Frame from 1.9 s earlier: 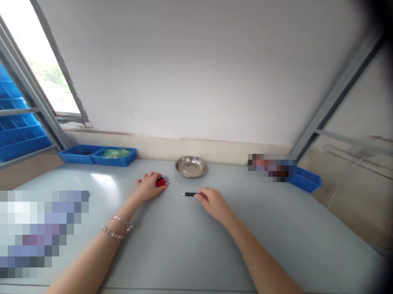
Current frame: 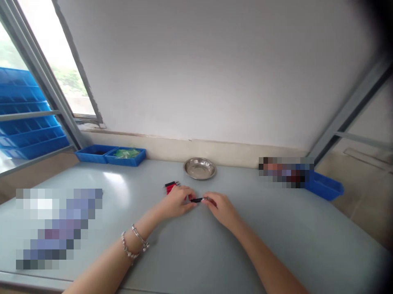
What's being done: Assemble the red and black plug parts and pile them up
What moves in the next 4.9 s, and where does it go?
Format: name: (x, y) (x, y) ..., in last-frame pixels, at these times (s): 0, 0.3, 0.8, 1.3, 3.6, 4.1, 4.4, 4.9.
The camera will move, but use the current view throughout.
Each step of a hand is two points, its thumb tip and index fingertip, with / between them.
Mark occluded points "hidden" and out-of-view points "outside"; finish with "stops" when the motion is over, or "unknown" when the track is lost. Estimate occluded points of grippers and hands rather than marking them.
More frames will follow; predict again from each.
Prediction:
pen-like part with black sleeve: (195, 200) (195, 201) (197, 199) (183, 180) hidden hidden hidden hidden
left hand: (197, 205)/(195, 202) (197, 206)/(195, 204) (196, 204)/(193, 201) (180, 184)/(178, 186) (180, 190)/(177, 187) (178, 191)/(176, 188) (177, 191)/(176, 187) (176, 192)/(175, 190)

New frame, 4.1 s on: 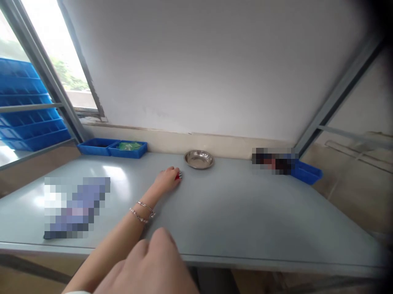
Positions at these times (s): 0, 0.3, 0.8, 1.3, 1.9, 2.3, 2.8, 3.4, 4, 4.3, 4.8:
pen-like part with red sleeve: hidden hidden hidden (176, 179) (196, 189) (201, 184) (204, 182) stops
left hand: (180, 179)/(178, 177) (179, 179)/(178, 176) (177, 180)/(177, 179) (178, 179)/(176, 181) (203, 189)/(202, 190) (204, 187)/(201, 182) (203, 184)/(198, 186) (201, 181)/(195, 186) stops

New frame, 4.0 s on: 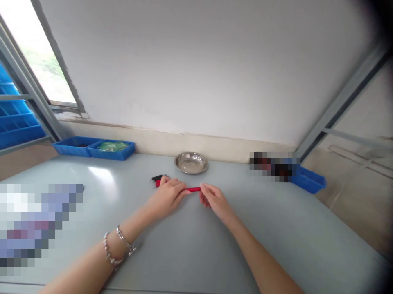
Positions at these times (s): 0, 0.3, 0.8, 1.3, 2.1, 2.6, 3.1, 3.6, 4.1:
pen-like part with red sleeve: (193, 189) (192, 190) (192, 189) (192, 190) (182, 178) (155, 168) (153, 174) (155, 176) hidden
small silver metal tip: hidden hidden (202, 188) (205, 188) (209, 187) (210, 187) hidden hidden hidden
left hand: (190, 192)/(184, 197) (189, 192)/(182, 197) (189, 191)/(182, 198) (190, 192)/(182, 199) (179, 180)/(173, 188) (152, 169)/(149, 172) (149, 173)/(149, 175) (149, 174)/(150, 175) (163, 179)/(162, 180)
right hand: (201, 184)/(202, 198) (199, 186)/(201, 196) (200, 190)/(200, 191) (200, 186)/(201, 198) (208, 191)/(204, 192) (209, 190)/(208, 190) (208, 195)/(207, 194) stops

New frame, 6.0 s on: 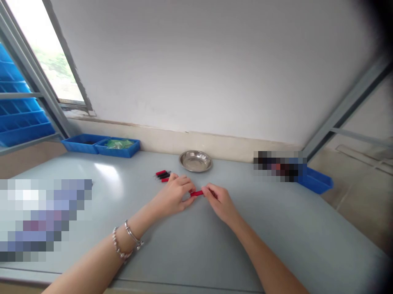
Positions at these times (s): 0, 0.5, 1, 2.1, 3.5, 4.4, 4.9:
pen-like part with red sleeve: (196, 194) (200, 188) (201, 187) (198, 187) (160, 170) stops
small silver metal tip: hidden hidden hidden hidden (219, 180) (215, 183) (214, 188)
left hand: (196, 196)/(193, 196) (196, 192)/(192, 192) (196, 188)/(191, 193) (194, 187)/(190, 192) (155, 170)/(153, 173) (153, 174)/(155, 173) (154, 173)/(157, 171)
right hand: (203, 188)/(209, 200) (209, 182)/(211, 195) (209, 182)/(210, 195) (207, 185)/(208, 188) (218, 182)/(219, 180) (215, 184)/(214, 184) (213, 190)/(212, 191)

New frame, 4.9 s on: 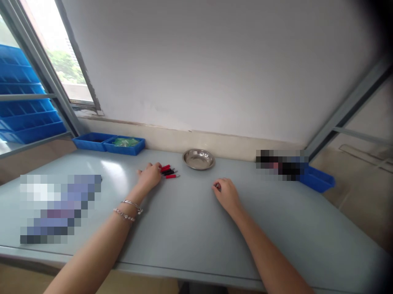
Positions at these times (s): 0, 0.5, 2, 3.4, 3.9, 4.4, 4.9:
pen-like part with red sleeve: (171, 176) (171, 176) (171, 179) (201, 182) (200, 181) (200, 181) (197, 176)
left hand: (158, 170)/(161, 168) (159, 171)/(161, 168) (173, 176)/(170, 175) (196, 186)/(193, 183) (195, 182)/(194, 186) (194, 180)/(193, 183) (192, 178)/(190, 180)
right hand: (215, 186)/(214, 187) (216, 186)/(215, 188) (216, 185)/(215, 185) (209, 180)/(212, 191) (210, 181)/(210, 188) (208, 178)/(210, 189) (206, 173)/(208, 185)

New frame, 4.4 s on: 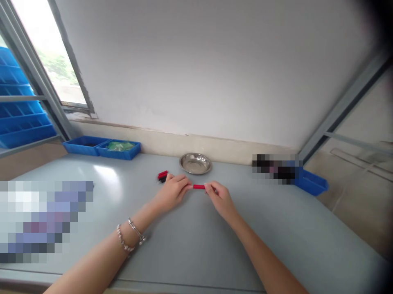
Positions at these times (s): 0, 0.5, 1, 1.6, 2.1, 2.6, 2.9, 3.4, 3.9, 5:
pen-like part with red sleeve: (198, 187) (196, 182) (195, 183) (196, 183) (194, 183) (193, 182) (194, 184) (194, 184) (190, 177) (160, 168)
small silver metal tip: hidden hidden hidden hidden (205, 184) (203, 184) (205, 183) (209, 180) (212, 178) hidden
left hand: (192, 186)/(190, 189) (190, 184)/(188, 186) (190, 183)/(188, 186) (190, 184)/(189, 186) (189, 182)/(188, 186) (188, 182)/(187, 185) (188, 182)/(188, 186) (189, 183)/(187, 187) (186, 179)/(185, 182) (156, 170)/(154, 173)
right hand: (206, 184)/(208, 195) (204, 179)/(206, 190) (204, 182)/(205, 187) (205, 179)/(205, 190) (204, 183)/(201, 185) (201, 187)/(199, 184) (203, 183)/(201, 184) (204, 182)/(204, 181) (210, 179)/(210, 178) (211, 189)/(209, 190)

